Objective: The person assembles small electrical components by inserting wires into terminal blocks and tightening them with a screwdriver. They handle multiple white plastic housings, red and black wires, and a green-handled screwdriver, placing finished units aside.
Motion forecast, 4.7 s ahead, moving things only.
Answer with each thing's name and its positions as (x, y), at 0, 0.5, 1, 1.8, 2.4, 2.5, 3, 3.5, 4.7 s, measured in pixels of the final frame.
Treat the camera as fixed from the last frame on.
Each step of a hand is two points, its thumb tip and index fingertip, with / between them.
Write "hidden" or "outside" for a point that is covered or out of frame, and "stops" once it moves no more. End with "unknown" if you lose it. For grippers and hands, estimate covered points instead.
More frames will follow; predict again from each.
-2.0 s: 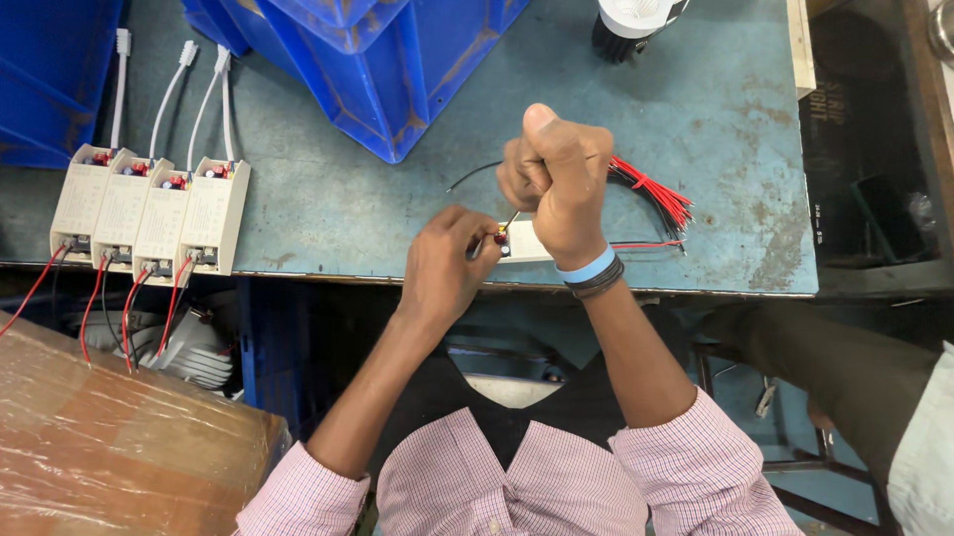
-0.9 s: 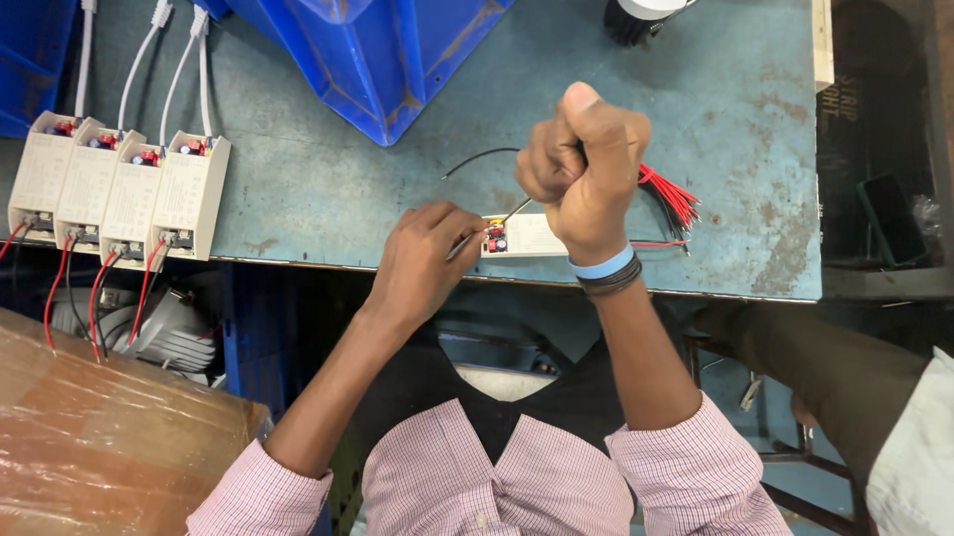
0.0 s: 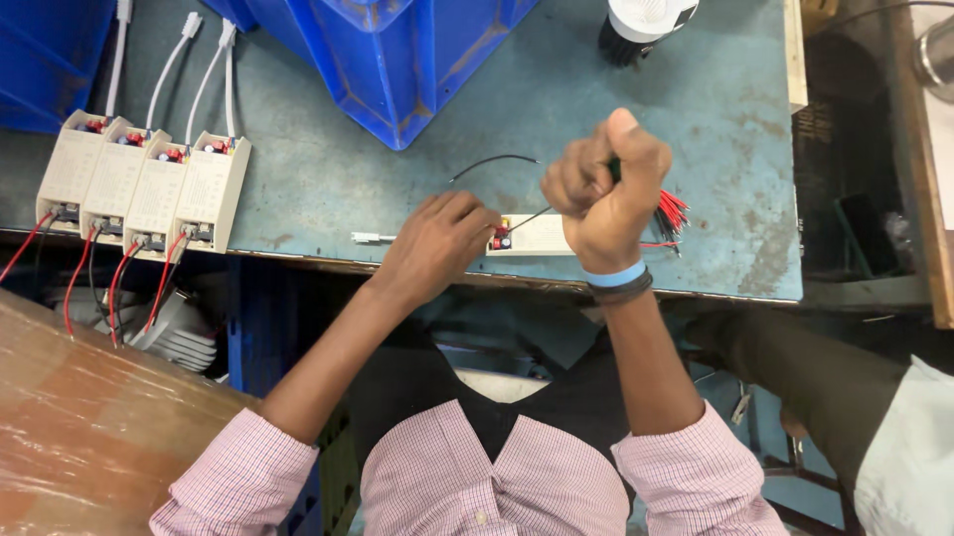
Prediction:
green-handled screwdriver: (574, 197) (564, 192) (545, 193) (538, 184) (536, 186) (537, 186) (534, 189) (545, 188) (551, 194)
white connector cable: (388, 240) (394, 239) (397, 240) (402, 218) (396, 222) (395, 222) (396, 218) (394, 234) (398, 253)
left hand: (485, 238)/(493, 224) (496, 231)/(494, 225) (498, 234)/(495, 223) (494, 238)/(494, 218) (490, 229)/(483, 222) (488, 233)/(482, 223) (491, 232)/(488, 223) (496, 231)/(488, 210) (492, 238)/(479, 238)
right hand: (624, 116)/(612, 181) (614, 114)/(605, 179) (574, 121)/(571, 186) (554, 106)/(558, 172) (552, 108)/(558, 177) (554, 107)/(558, 178) (546, 113)/(556, 187) (567, 113)/(567, 185) (576, 129)/(578, 200)

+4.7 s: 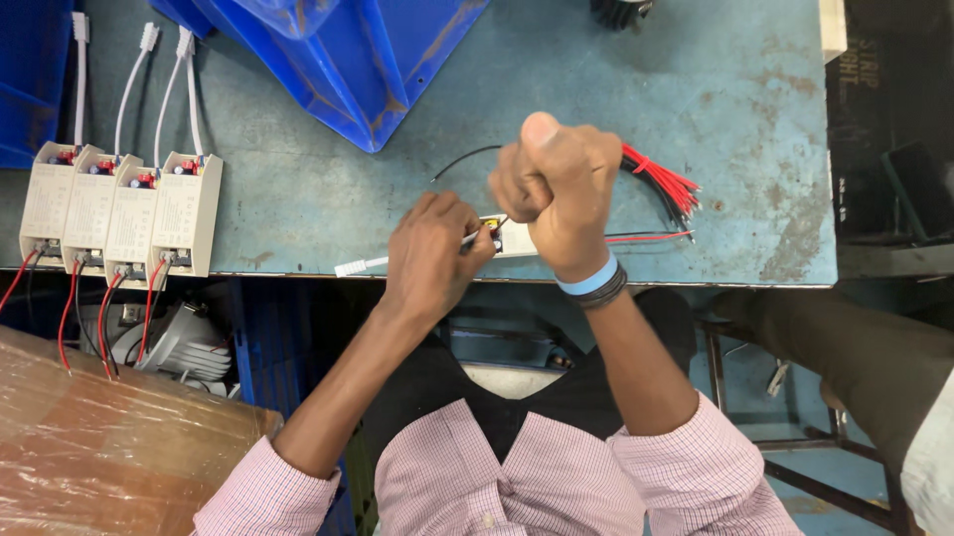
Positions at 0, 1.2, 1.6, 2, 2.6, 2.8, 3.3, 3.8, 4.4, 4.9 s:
green-handled screwdriver: (528, 198) (582, 275) (590, 277) (593, 273) (589, 259) (602, 280) (617, 273) (613, 270) stops
white plastic driver housing: (528, 235) (532, 240) (535, 240) (536, 240) (530, 246) (463, 266) (291, 222) (166, 259) (292, 212) (240, 204)
white connector cable: (385, 261) (369, 269) (389, 283) (377, 267) (384, 279) (295, 279) (161, 367) (185, 242) (210, 106) (210, 106)
left hand: (483, 236)/(469, 237) (467, 241)/(467, 231) (481, 245)/(474, 236) (479, 243)/(474, 232) (500, 279)/(512, 217) (423, 285)/(431, 242) (290, 265)/(249, 225) (214, 278)/(131, 274) (248, 194)/(279, 157) (257, 227)/(217, 201)
right hand: (547, 124)/(562, 200) (544, 260)/(557, 214) (542, 258)/(557, 215) (534, 256)/(556, 212) (529, 269)/(545, 206) (540, 286)/(560, 221) (564, 262)/(569, 249) stops

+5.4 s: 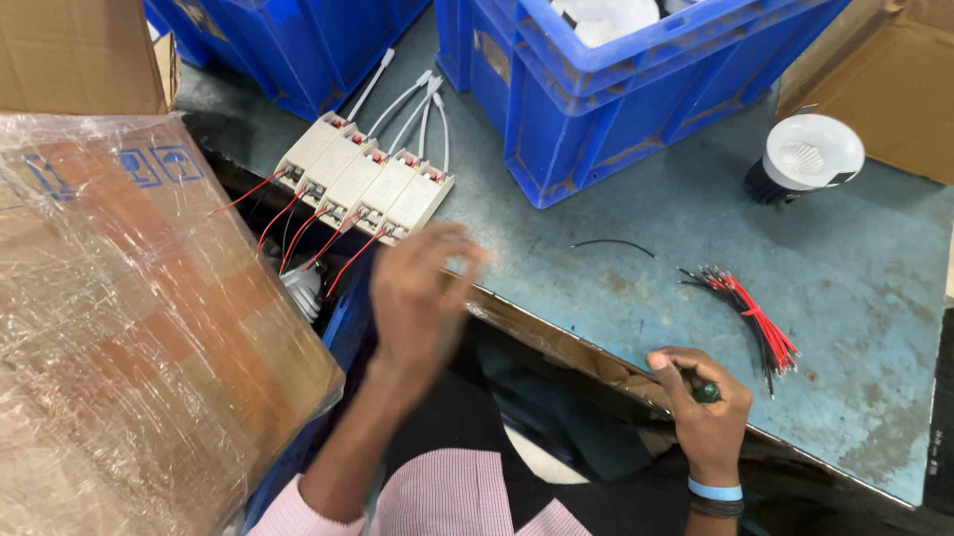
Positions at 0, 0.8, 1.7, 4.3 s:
green-handled screwdriver: (695, 387) (694, 389) (765, 369) hidden
short black wire: (614, 241) (614, 241) (643, 257) (671, 250)
bundle of red and black wires: (750, 311) (750, 311) (738, 290) (750, 276)
left hand: (482, 259)/(472, 249) outside (634, 256)/(634, 251) (672, 275)/(690, 287)
right hand: (656, 357)/(661, 357) (651, 359)/(656, 362) (739, 309)/(754, 304) outside

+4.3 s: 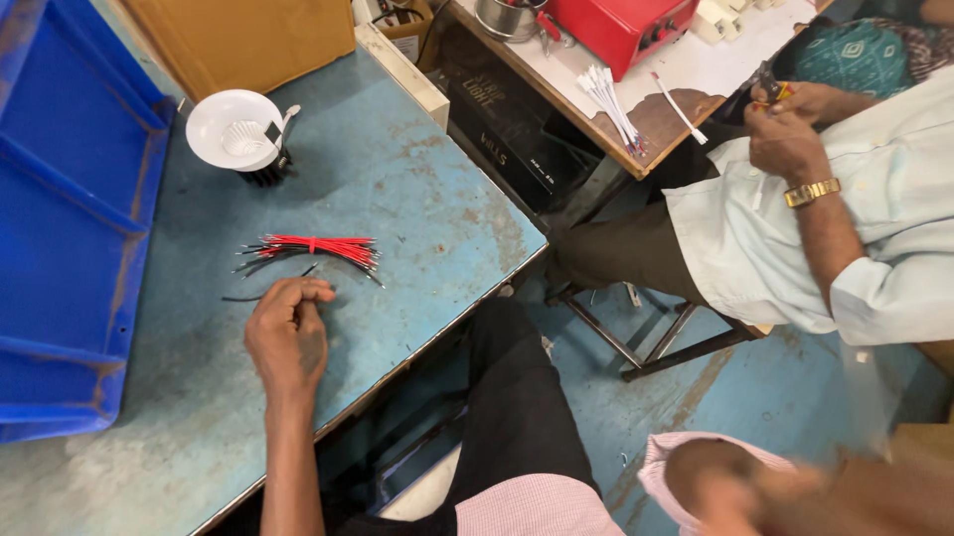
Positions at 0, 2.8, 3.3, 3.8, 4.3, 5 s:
green-handled screwdriver: hidden (418, 259) (421, 254) (417, 257) (412, 257) (416, 279)
left hand: (301, 301)/(321, 293) outside outside outside outside (129, 386)/(140, 370)
right hand: (630, 442)/(646, 427) (381, 283)/(386, 271) (381, 282)/(388, 272) (375, 288)/(380, 274) stops

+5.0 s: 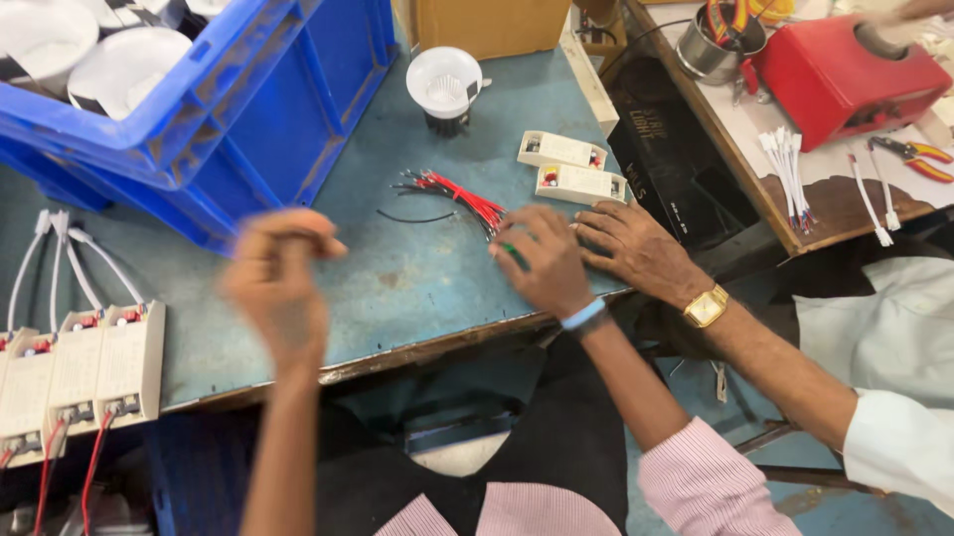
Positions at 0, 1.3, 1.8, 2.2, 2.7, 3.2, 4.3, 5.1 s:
green-handled screwdriver: (540, 253) (553, 232) (553, 232) (553, 232) (544, 234) (486, 174) (429, 231) (504, 200)
short black wire: (414, 220) (370, 233) (376, 238) (372, 237) (368, 284) (366, 288) stops
white plastic driver housing: (580, 185) (547, 175) (451, 274) (419, 303) (448, 276) (448, 276) (439, 282) (456, 281)
left hand: (305, 237)/(318, 228) (385, 227)/(393, 214) (374, 244)/(378, 244) (372, 240)/(376, 239) (381, 280)/(372, 280) (389, 285)/(381, 286) (397, 290)/(392, 289) (428, 235)/(428, 216)
right hand: (492, 249)/(500, 241) (551, 192)/(565, 142) (426, 296)/(433, 269) (447, 318)/(425, 278) (551, 256)/(532, 225) (511, 165)/(498, 207) (424, 197)/(455, 240) (497, 201)/(501, 199)

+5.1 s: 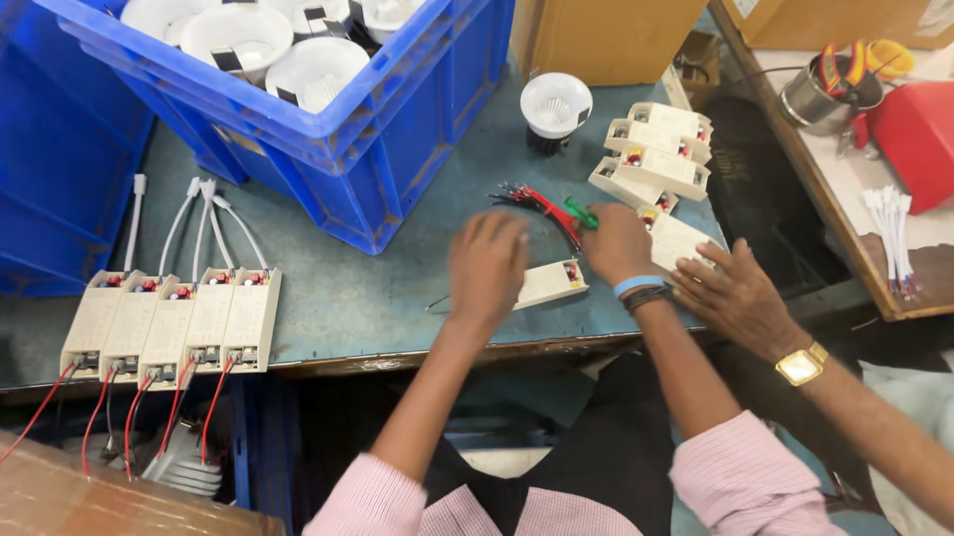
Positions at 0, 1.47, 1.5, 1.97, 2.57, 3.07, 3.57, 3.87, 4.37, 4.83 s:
green-handled screwdriver: (590, 222) (651, 267) (645, 268) (620, 266) (675, 269) (605, 238) (548, 231) (545, 230) (550, 241) (595, 250)
short black wire: (446, 299) (446, 299) (446, 299) (446, 299) (446, 299) (446, 299) (482, 284) (486, 286) hidden hidden
bundle of red and black wires: (549, 207) (527, 216) stops
small bunch of loose red wires: hidden (601, 241) (599, 242) (580, 242) (589, 251) stops
left hand: (518, 245)/(521, 227) (486, 226)/(482, 197) (466, 237)/(460, 211) (410, 284)/(409, 278) (530, 203)/(521, 206) (493, 248)/(495, 241) (481, 284)/(474, 283) (485, 282)/(477, 283) (492, 287)/(484, 287) (491, 287)/(494, 284)
right hand: (581, 221)/(584, 220) (628, 266)/(634, 272) (621, 267)/(628, 273) (600, 261)/(609, 258) (639, 255)/(648, 260) (653, 212)/(616, 252) (613, 182)/(583, 254) (606, 184)/(577, 256) (615, 197)/(576, 264) (579, 237)/(583, 262)

